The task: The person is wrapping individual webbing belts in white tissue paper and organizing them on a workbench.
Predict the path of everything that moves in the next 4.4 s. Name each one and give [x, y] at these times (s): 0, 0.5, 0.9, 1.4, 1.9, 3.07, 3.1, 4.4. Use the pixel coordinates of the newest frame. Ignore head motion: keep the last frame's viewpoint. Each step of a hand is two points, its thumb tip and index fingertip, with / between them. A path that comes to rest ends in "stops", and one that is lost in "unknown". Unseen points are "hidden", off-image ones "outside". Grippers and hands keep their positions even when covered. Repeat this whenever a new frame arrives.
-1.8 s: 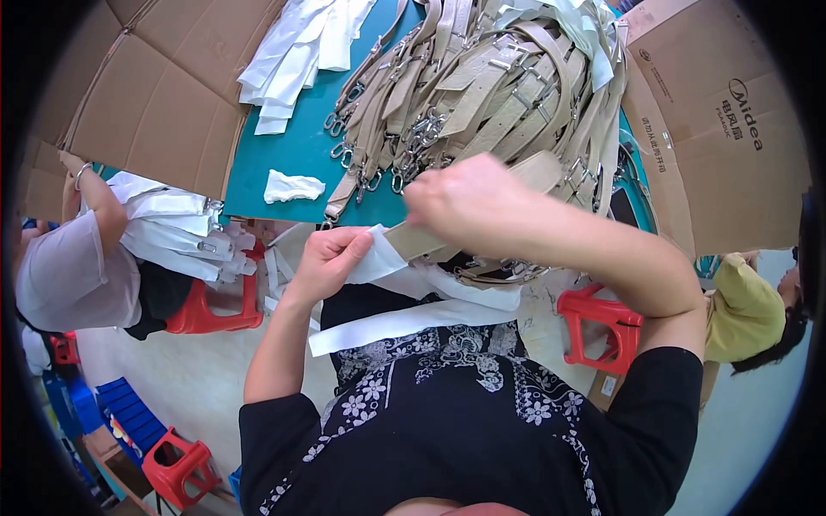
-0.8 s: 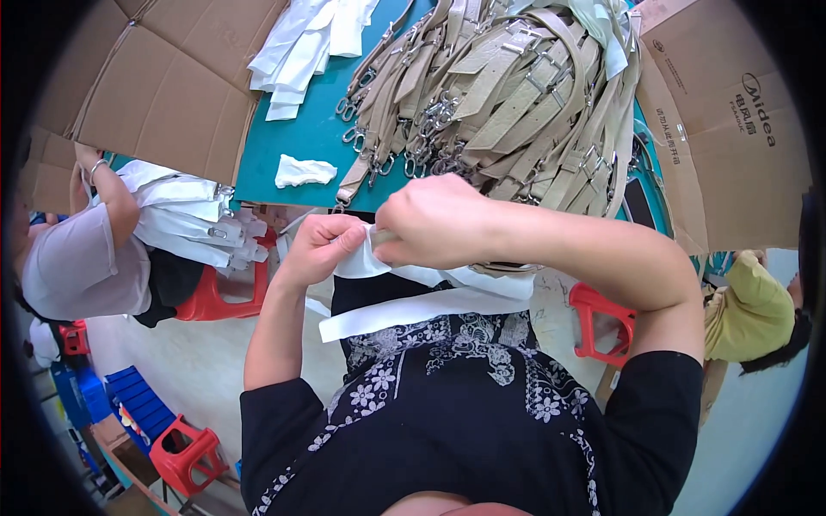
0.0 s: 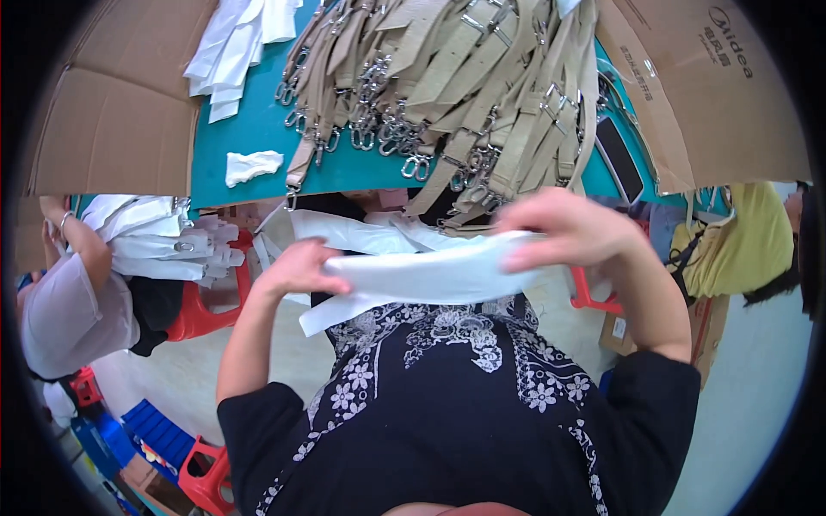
white tissue paper sleeve: [432, 237] [432, 237] [472, 270] [457, 228] [421, 195] [444, 231] [443, 231] [443, 241]
left hand: [349, 294]/[339, 268] [366, 305]/[350, 296] [471, 275]/[471, 251] [467, 206]/[479, 187] [455, 127]/[463, 119] [465, 198]/[459, 193] [467, 196]/[460, 191] [475, 204]/[473, 187]
right hand: [512, 276]/[504, 257] [523, 231]/[520, 241] [513, 258]/[521, 244] [461, 235]/[480, 177] [464, 163]/[445, 160] [573, 114]/[560, 110] [573, 116]/[558, 111] [561, 142]/[548, 124]

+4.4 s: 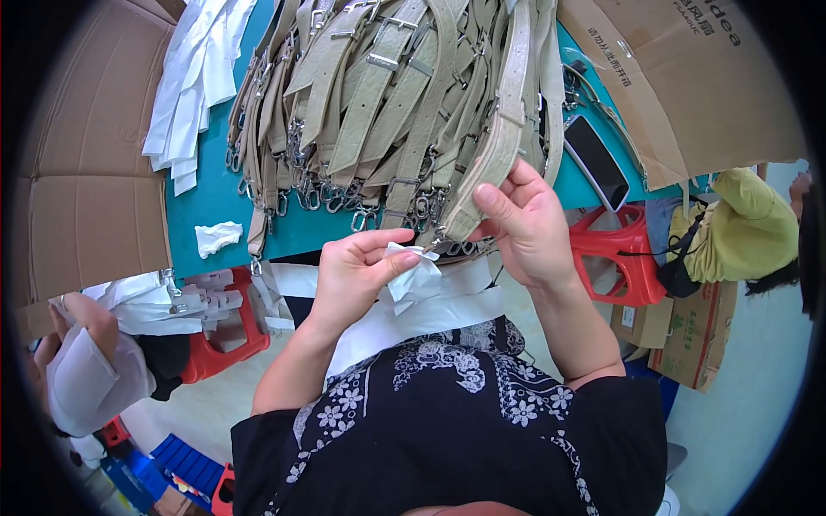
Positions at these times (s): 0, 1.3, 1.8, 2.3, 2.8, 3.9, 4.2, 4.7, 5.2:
beige webbing belt: [506, 126] [512, 128] [514, 129] [497, 123] [483, 121] [547, 21] [464, 95] [435, 168] [425, 167]
white tissue paper sleeve: [412, 275] [415, 273] [414, 270] [421, 266] [412, 260] [436, 187] [319, 268] [322, 309] [336, 274]
left hand: [412, 257]/[411, 236] [414, 255]/[413, 237] [413, 250]/[411, 236] [413, 244]/[419, 235] [410, 214]/[424, 207] [314, 360]/[318, 322] [189, 378]/[167, 353] [329, 307]/[327, 302] [313, 271]/[332, 265]
right hand: [483, 182]/[472, 157] [474, 186]/[473, 164] [475, 190]/[475, 162] [457, 191]/[458, 171] [439, 210]/[441, 183] [599, 79]/[556, 50] [400, 201]/[392, 184] [406, 183]/[386, 177] [337, 274]/[342, 262]

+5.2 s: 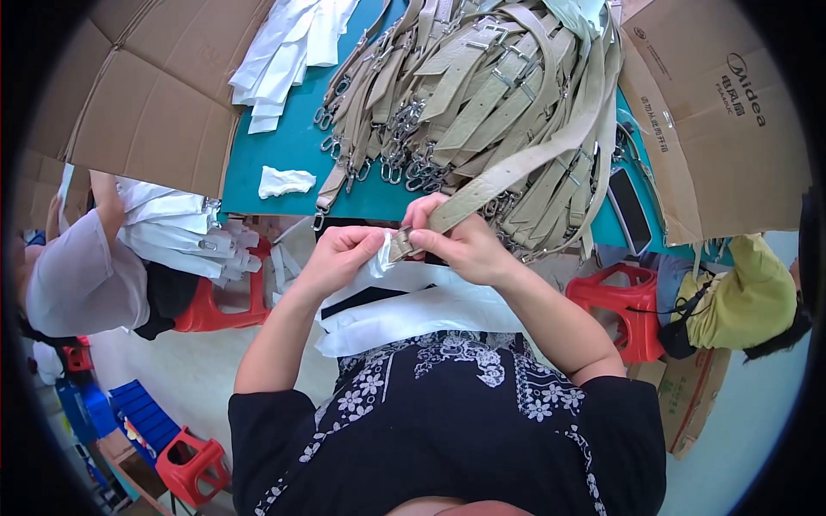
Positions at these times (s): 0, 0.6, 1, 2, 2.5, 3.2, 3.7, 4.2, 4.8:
beige webbing belt: [516, 168] [524, 183] [534, 207] [473, 198] [479, 202] [468, 199] [469, 221] [426, 236] [402, 254]
white tissue paper sleeve: [381, 255] [394, 252] [395, 249] [357, 263] [363, 265] [367, 253] [364, 257] [357, 259] [367, 265]
left hand: [380, 236]/[395, 238] [385, 242]/[383, 238] [391, 238]/[387, 236] [355, 237]/[351, 240] [361, 230]/[358, 233] [364, 215]/[359, 219] [362, 224]/[354, 228] [356, 231]/[349, 234] [371, 245]/[364, 237]
right hand: [415, 237]/[421, 229] [424, 226]/[420, 220] [426, 251]/[423, 246] [382, 249]/[370, 228] [438, 207]/[426, 195] [377, 232]/[375, 203] [434, 209]/[419, 188] [418, 231]/[417, 216] [380, 268]/[393, 259]

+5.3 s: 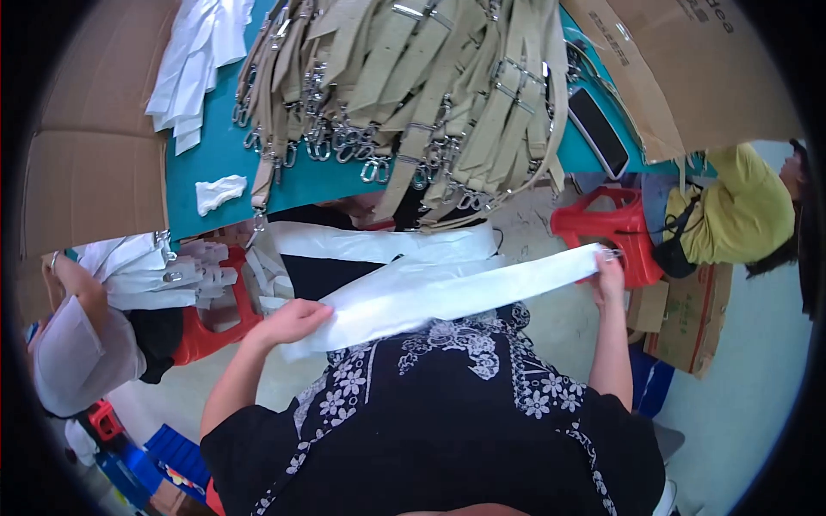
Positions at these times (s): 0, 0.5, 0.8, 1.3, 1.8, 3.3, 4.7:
white tissue paper sleeve: [458, 294] [443, 277] [393, 289] stops
beige webbing belt: [556, 116] [556, 116] [556, 116] [556, 116] [556, 116] [526, 190] [478, 153]
white tissue paper sleeve: [374, 245] [374, 245] [421, 239] [340, 263] [347, 202] [379, 231] [355, 249]
left hand: [328, 318]/[322, 325] [406, 279]/[401, 270] [410, 248]/[401, 238] [278, 216]/[269, 204] [297, 223]/[275, 180] [370, 244]/[363, 243] [360, 274]/[350, 267]
right hand: [593, 253]/[591, 247] [492, 229]/[489, 216] [491, 245]/[494, 238] [459, 253]/[460, 247] [404, 195]/[400, 181] [486, 231]/[478, 227] [456, 171]/[453, 129]

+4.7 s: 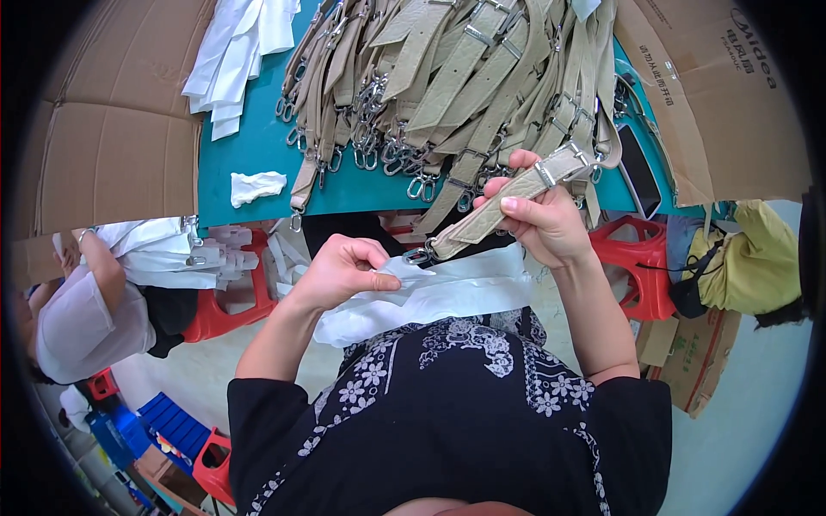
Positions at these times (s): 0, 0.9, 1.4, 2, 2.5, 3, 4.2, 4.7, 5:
beige webbing belt: [529, 184] [529, 174] [535, 185] [527, 184] [501, 207] [493, 187] [490, 197] [482, 207] [462, 226]
white tissue paper sleeve: [403, 271] [413, 257] [407, 256] [417, 248] [377, 251] [379, 257] [372, 254] [356, 260] [343, 259]
left hand: [396, 287]/[388, 279] [405, 276]/[407, 258] [396, 262]/[400, 246] [408, 240]/[415, 239] [375, 235]/[380, 247] [368, 248]/[381, 249] [362, 242]/[376, 243] [346, 249]/[355, 254] [344, 243]/[359, 246]
right hand: [508, 203]/[510, 158] [484, 201]/[489, 172] [482, 203]/[492, 177] [454, 220]/[463, 198] [413, 245]/[400, 220] [419, 229]/[406, 218] [441, 209]/[437, 199] [459, 201]/[439, 195] [419, 231]/[411, 217]

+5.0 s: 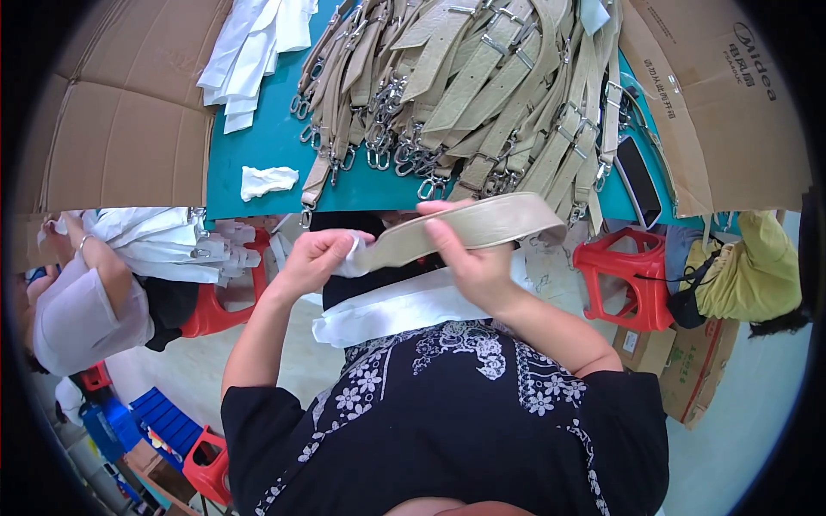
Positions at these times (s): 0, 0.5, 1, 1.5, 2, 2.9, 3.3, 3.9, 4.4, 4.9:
white tissue paper sleeve: hidden hidden hidden hidden hidden [451, 295] [445, 303] [523, 256] hidden outside
white tissue paper sleeve: [410, 304] [410, 304] [410, 304] [410, 304] [410, 304] [456, 289] [446, 299] [523, 251] hidden outside
beige webbing belt: [471, 224] [456, 220] [433, 225] [414, 237] [404, 242] hidden hidden hidden hidden hidden
white tissue paper sleeve: [351, 257] [346, 254] [341, 255] [347, 257] [373, 253] [458, 282] [446, 293] [522, 243] hidden outside
belt wrapped in white tissue: hidden hidden hidden hidden hidden [455, 302] [445, 308] [523, 264] hidden outside
left hand: [352, 240]/[366, 245] [336, 241]/[352, 239] [335, 241]/[350, 236] [339, 248]/[354, 247] [370, 241]/[373, 240] [377, 322]/[373, 269] [366, 350]/[359, 299] [359, 339]/[361, 305] unknown
right hand: [429, 229]/[422, 215] [364, 253]/[350, 230] [429, 226]/[414, 199] [411, 243]/[398, 205] [385, 259]/[378, 227] [545, 297]/[565, 254] [528, 325]/[523, 283] [694, 241]/[684, 188] unknown

